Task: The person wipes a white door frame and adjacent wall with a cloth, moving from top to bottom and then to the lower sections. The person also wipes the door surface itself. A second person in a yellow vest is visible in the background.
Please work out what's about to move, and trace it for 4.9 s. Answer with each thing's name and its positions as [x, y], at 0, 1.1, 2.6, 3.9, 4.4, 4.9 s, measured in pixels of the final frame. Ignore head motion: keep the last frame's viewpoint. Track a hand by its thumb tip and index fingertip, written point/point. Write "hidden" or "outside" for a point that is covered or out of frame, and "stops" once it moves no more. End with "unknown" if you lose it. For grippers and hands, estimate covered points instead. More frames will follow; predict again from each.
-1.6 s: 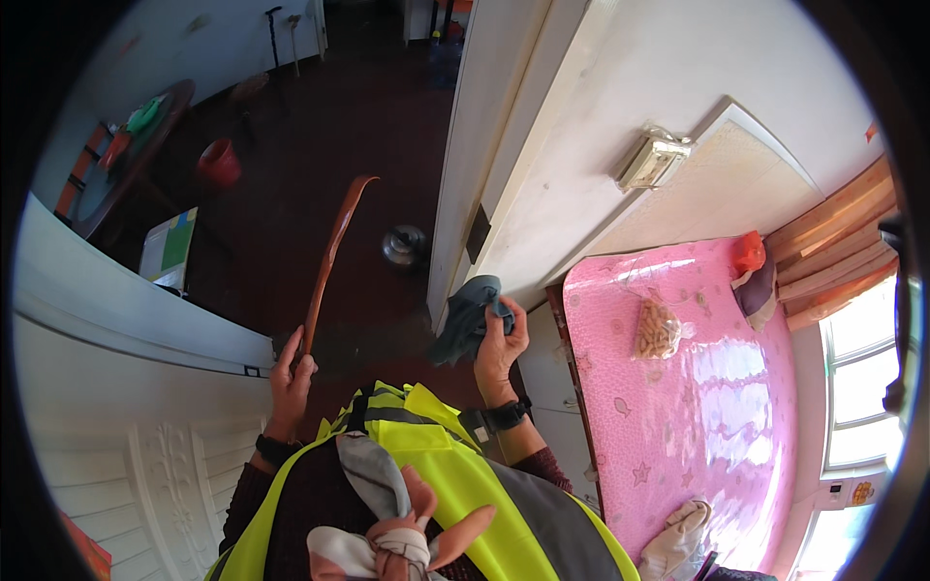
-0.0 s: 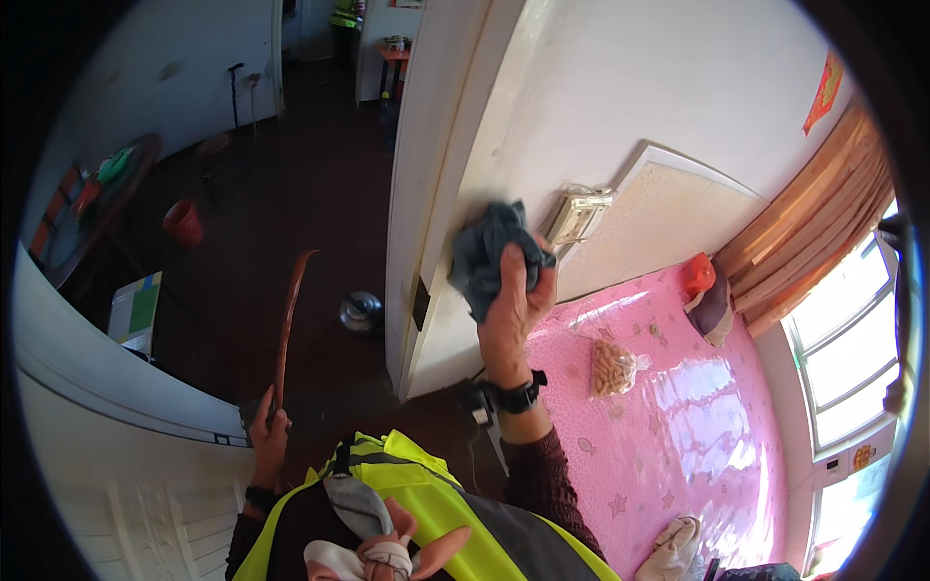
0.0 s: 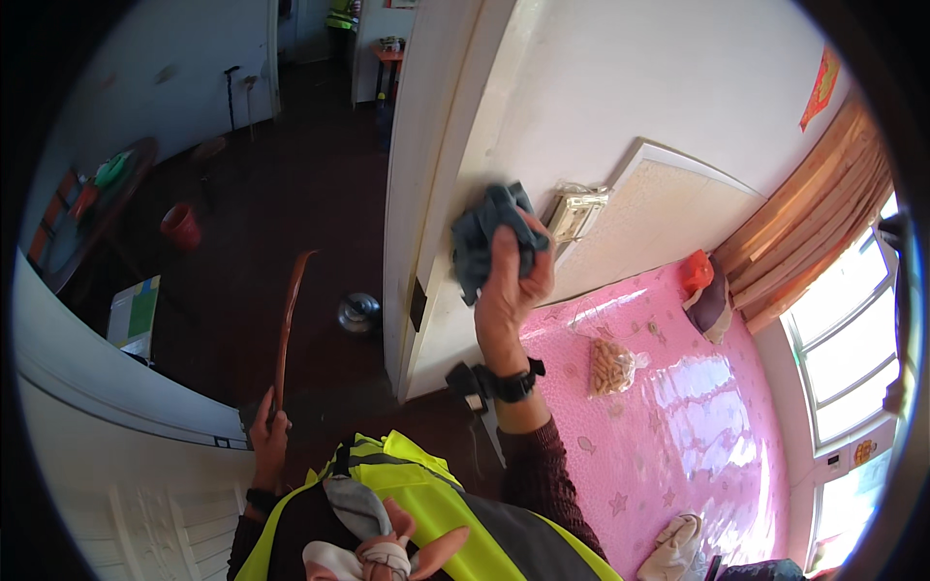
blue-gray cleaning cloth: [487, 235] [549, 275] [451, 144] outside [427, 270] [439, 290]
wooden back scratcher: [285, 328] [314, 324] [272, 341] [267, 354] [264, 370] [259, 394]
left hand: [281, 412]/[272, 388] [301, 405]/[293, 378] [280, 418]/[267, 396] [272, 432]/[259, 407] [263, 444]/[253, 420] [262, 460]/[250, 437]
right hand: [496, 236]/[502, 221] [587, 255]/[608, 240] [498, 112]/[511, 53] outside [432, 252]/[416, 240] [426, 312]/[418, 303]

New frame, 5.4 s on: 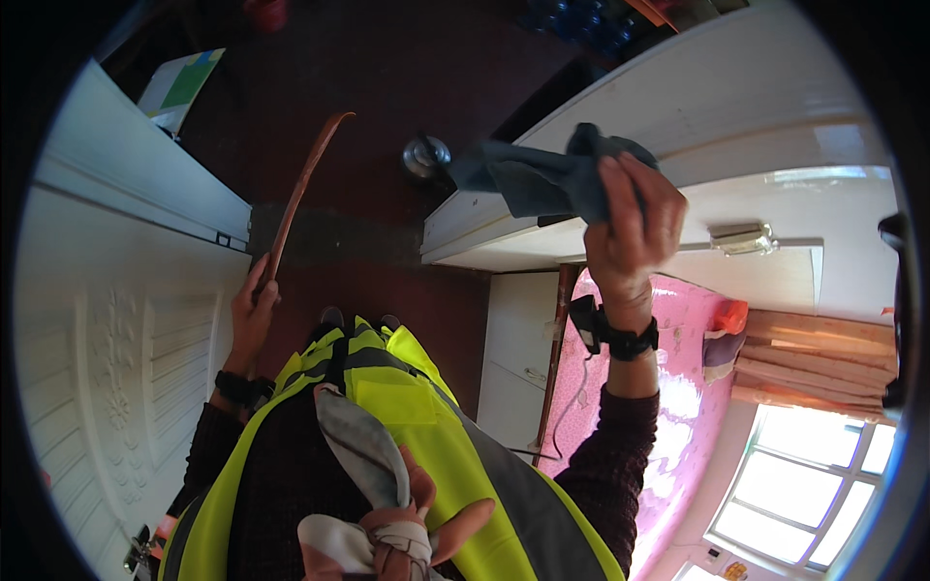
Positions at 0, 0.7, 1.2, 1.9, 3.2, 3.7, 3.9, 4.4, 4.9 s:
blue-gray cleaning cloth: [559, 176] [476, 231] [440, 252] [465, 262] [563, 219] [552, 209] [544, 221] [564, 219] [572, 203]
wooden back scratcher: [294, 200] [322, 205] [302, 218] [338, 229] [313, 237] [305, 221] [310, 223] [277, 229] [299, 219]
left hand: [273, 283]/[268, 256] [287, 281]/[285, 256] [267, 290]/[264, 266] [302, 290]/[301, 266] [294, 297]/[290, 276] [282, 282]/[279, 260] [284, 285]/[282, 261] [260, 290]/[259, 267] [274, 280]/[274, 258]
right hand: [606, 192]/[607, 166] [504, 241]/[506, 239] [464, 253]/[462, 251] [491, 249]/[490, 243] [535, 215]/[542, 208] [527, 209]/[530, 199] [522, 210]/[524, 201] [547, 217]/[548, 209] [559, 194]/[560, 185]

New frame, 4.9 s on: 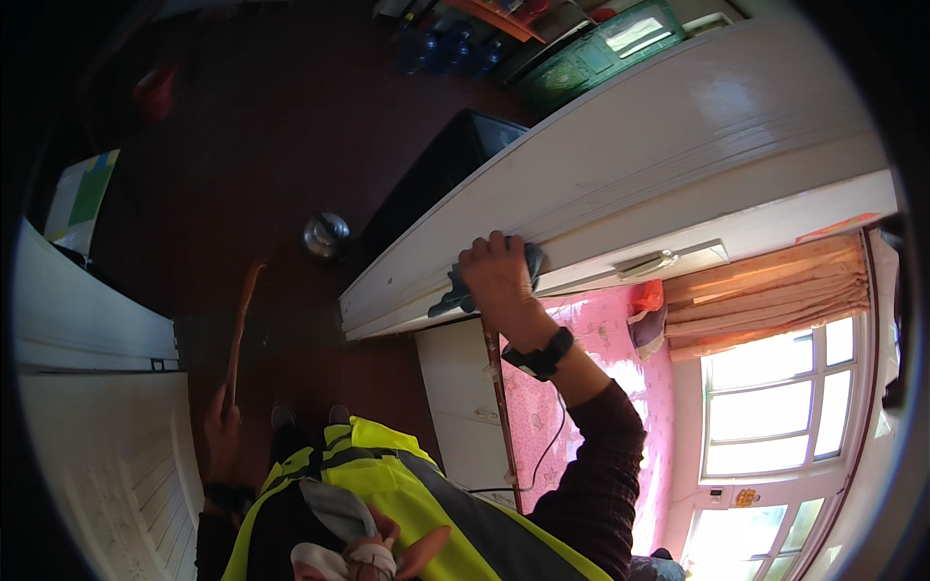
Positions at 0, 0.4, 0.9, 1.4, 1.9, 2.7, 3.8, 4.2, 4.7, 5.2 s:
blue-gray cleaning cloth: [491, 276] [683, 173] [490, 266] [435, 303] [445, 316] [388, 319] [352, 336] [368, 332] [400, 303] [407, 308]
wooden back scratcher: [237, 340] [246, 329] [237, 354] [242, 383] [263, 401] [285, 378] [309, 347] [315, 335] [314, 335] [322, 338]
left hand: [233, 407]/[225, 384] [241, 393]/[235, 371] [240, 418]/[228, 396] [244, 444]/[229, 423] [290, 462]/[272, 447] [294, 433]/[281, 416] [309, 373]/[302, 358] [314, 368]/[310, 352] stops
right hand: [478, 270]/[477, 262] [724, 146]/[723, 137] [500, 234]/[497, 220] [417, 298]/[417, 291] [430, 325]/[429, 319] [372, 331]/[370, 326] [346, 343]/[343, 342] [377, 334]/[367, 331] [395, 307]/[400, 303] [417, 306]/[407, 303]

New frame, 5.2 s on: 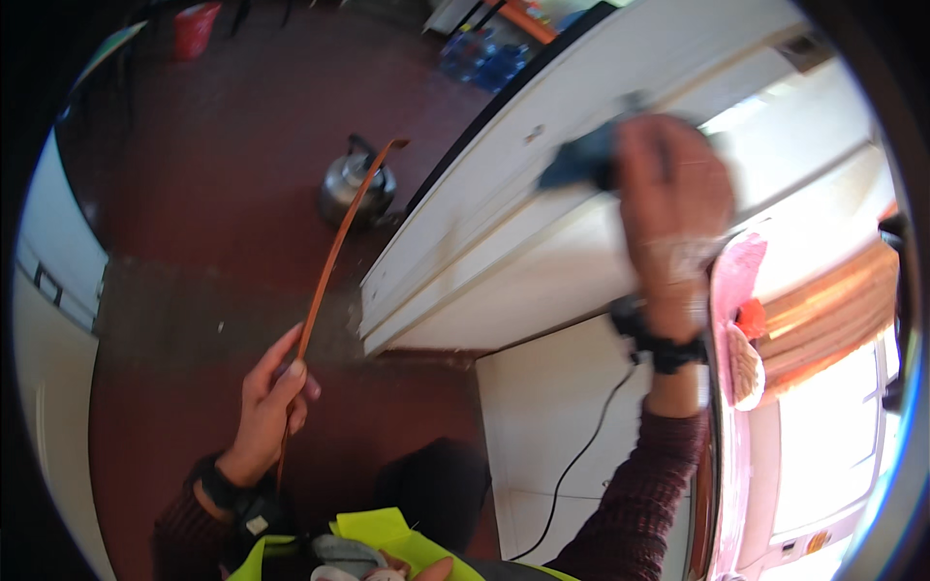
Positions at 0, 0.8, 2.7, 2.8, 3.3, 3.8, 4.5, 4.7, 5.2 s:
blue-gray cleaning cloth: [610, 154] [542, 206] [384, 332] [383, 335] [384, 330] [386, 345] [471, 372] [461, 363] [371, 375]
wooden back scratcher: [323, 283] [321, 313] [300, 317] [291, 317] [311, 332] [300, 332] [282, 298] [280, 307] [288, 303]
left hand: [296, 366]/[300, 328] [300, 363]/[306, 328] [287, 365]/[286, 334] [281, 367]/[278, 334] [302, 382]/[299, 346] [288, 377]/[284, 342] [265, 364]/[259, 333] [266, 372]/[258, 343] [270, 370]/[263, 339]
right hand: [632, 156]/[628, 122] [528, 224]/[511, 212] [365, 350]/[363, 346] [362, 351]/[361, 349] [357, 350]/[357, 345] [369, 360]/[370, 355] [487, 365]/[483, 363] [478, 358]/[477, 355] [381, 361]/[377, 358]

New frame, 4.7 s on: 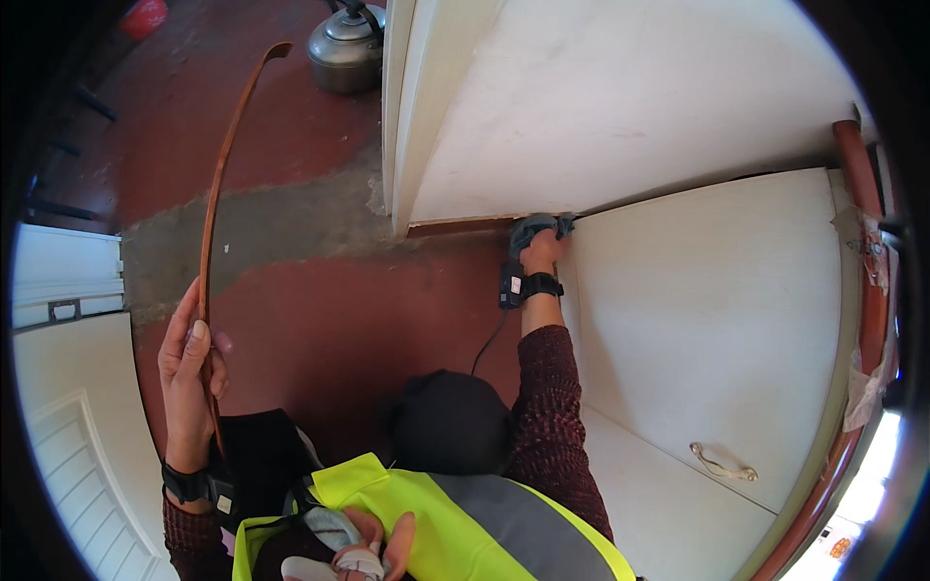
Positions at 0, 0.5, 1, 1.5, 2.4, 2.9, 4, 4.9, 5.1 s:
blue-gray cleaning cloth: [536, 231] [414, 258] [534, 231] [393, 259] [406, 223] hidden hidden hidden hidden
wooden back scratcher: [208, 232] [209, 226] [212, 225] [217, 225] [197, 228] [185, 229] [217, 174] [265, 287] [226, 316]
left hand: [198, 322]/[197, 283] [196, 321]/[196, 279] [200, 320]/[200, 279] [203, 321]/[202, 277] [192, 333]/[194, 278] [187, 348]/[192, 284] [220, 300]/[220, 293] [263, 371]/[270, 345] [236, 417]/[242, 385]
right hand: [557, 224]/[557, 220] [423, 239]/[421, 235] [550, 225]/[554, 220] [406, 238]/[406, 235] [414, 170]/[393, 184] unknown

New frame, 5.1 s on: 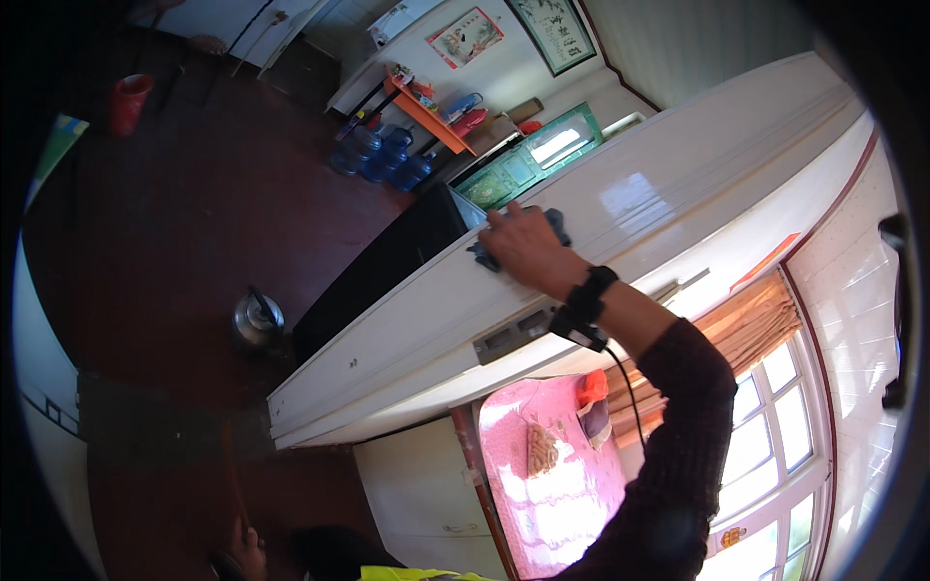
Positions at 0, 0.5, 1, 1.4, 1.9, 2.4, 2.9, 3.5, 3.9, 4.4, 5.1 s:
blue-gray cleaning cloth: [519, 240] [689, 153] [474, 288] [585, 221] [596, 224] [608, 203] [578, 232] [604, 238] [600, 238] [436, 292] [539, 219]
wooden back scratcher: [234, 479] [175, 439] [121, 386] [181, 229] [294, 203] [282, 139] [345, 170] [396, 170] [401, 168] [402, 185] [409, 204]
left hand: [246, 526]/[239, 514] [192, 529]/[182, 500] [132, 499]/[121, 470] [140, 311]/[143, 287] [229, 235]/[239, 220] [229, 147]/[244, 137] [296, 162]/[308, 163] [350, 152]/[363, 156] [358, 145]/[373, 150] [361, 153]/[378, 160] [368, 172]/[385, 180]
right hand: [500, 247]/[493, 242] [686, 145]/[680, 136] [441, 301]/[442, 295] [549, 216]/[546, 208] [567, 222]/[574, 204] [609, 215]/[616, 197] [566, 246]/[594, 231] [594, 242]/[630, 242] [591, 243]/[629, 241] [423, 296]/[456, 301] [529, 227]/[557, 216]

